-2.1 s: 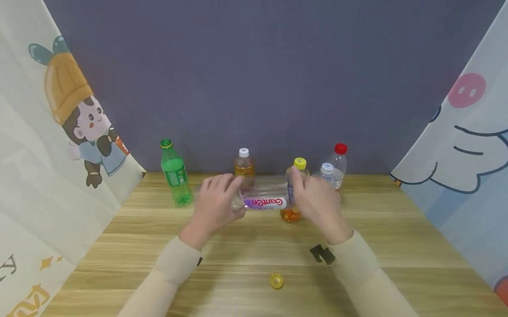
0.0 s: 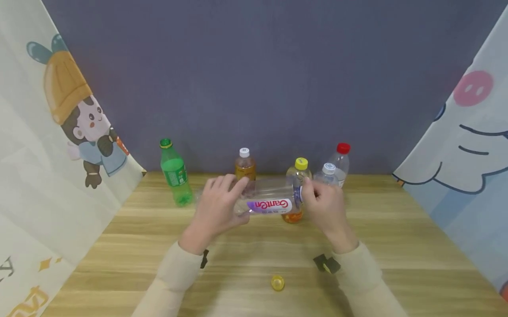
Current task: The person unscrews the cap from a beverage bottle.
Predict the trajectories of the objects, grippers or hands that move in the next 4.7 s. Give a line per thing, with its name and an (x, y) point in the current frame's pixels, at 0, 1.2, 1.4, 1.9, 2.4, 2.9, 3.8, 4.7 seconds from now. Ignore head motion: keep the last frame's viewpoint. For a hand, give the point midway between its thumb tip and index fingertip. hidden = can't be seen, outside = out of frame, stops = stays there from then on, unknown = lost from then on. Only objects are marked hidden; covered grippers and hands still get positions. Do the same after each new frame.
right hand: (314, 195) (313, 190) (314, 190) (305, 185) (304, 188) (310, 188) (302, 187) (303, 188)

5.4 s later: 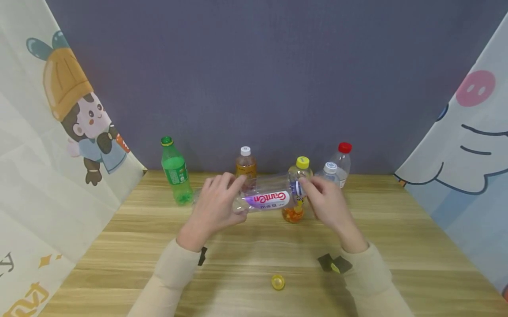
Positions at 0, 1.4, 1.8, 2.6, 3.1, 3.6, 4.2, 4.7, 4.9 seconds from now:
clear Ganten water bottle: (251, 194) (243, 186) (237, 178) (219, 166) (213, 166) stops
white water bottle cap: (302, 188) (305, 190) (299, 208) (292, 232) (293, 251) (294, 263) (294, 271) stops
left hand: (247, 196) (236, 190) (232, 183) (219, 174) (215, 170) (211, 166) (211, 171) stops
right hand: (305, 187) (306, 196) (299, 210) (293, 236) (295, 255) (296, 267) (298, 277) stops

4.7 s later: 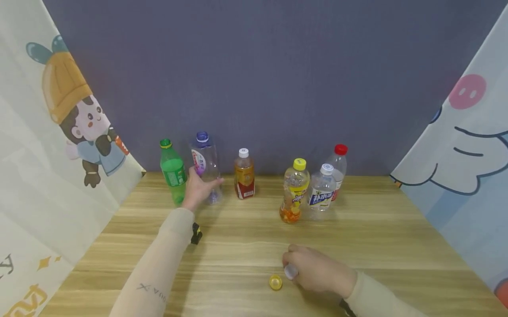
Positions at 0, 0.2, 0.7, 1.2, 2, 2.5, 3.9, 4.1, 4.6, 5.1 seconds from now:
amber-labeled tea bottle: (245, 176) (245, 176) (245, 176) (245, 176) (243, 176) (243, 174) (246, 179) (246, 182) (245, 191) (254, 195)
white tea bottle cap: (244, 152) (244, 152) (244, 152) (244, 152) (244, 152) (243, 153) (255, 156) (259, 161) (273, 173) hidden
left hand: (209, 173) (209, 173) (213, 193) (236, 196) (242, 170) (242, 170) (250, 176) (250, 180) (252, 189) (259, 195)
right hand: (294, 278) (294, 277) (297, 267) (281, 235) (253, 177) (252, 163) (256, 158) (258, 162) (270, 173) (286, 182)

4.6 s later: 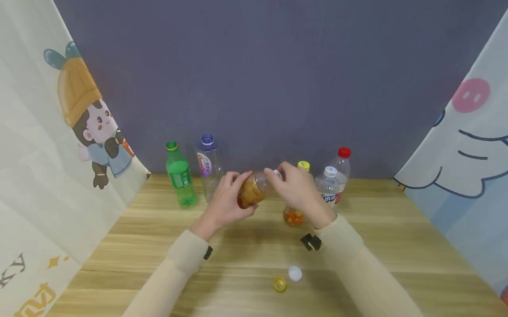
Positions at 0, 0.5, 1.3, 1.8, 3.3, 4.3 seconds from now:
amber-labeled tea bottle: (252, 190) (258, 195) (261, 205) stops
left hand: (256, 191) (263, 197) (269, 205) (268, 206) stops
right hand: (274, 175) (290, 184) unknown

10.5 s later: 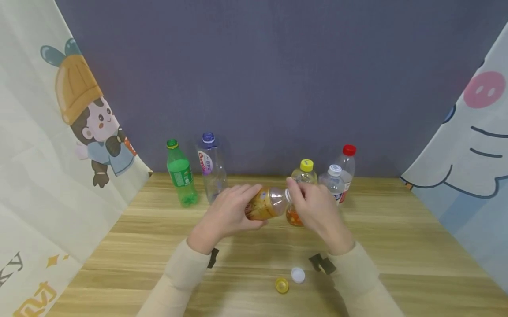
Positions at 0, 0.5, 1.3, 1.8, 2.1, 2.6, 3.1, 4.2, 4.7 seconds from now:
white tea bottle cap: (291, 196) (290, 199) (288, 196) (288, 196) (289, 197) (288, 195) hidden (292, 186) (293, 187)

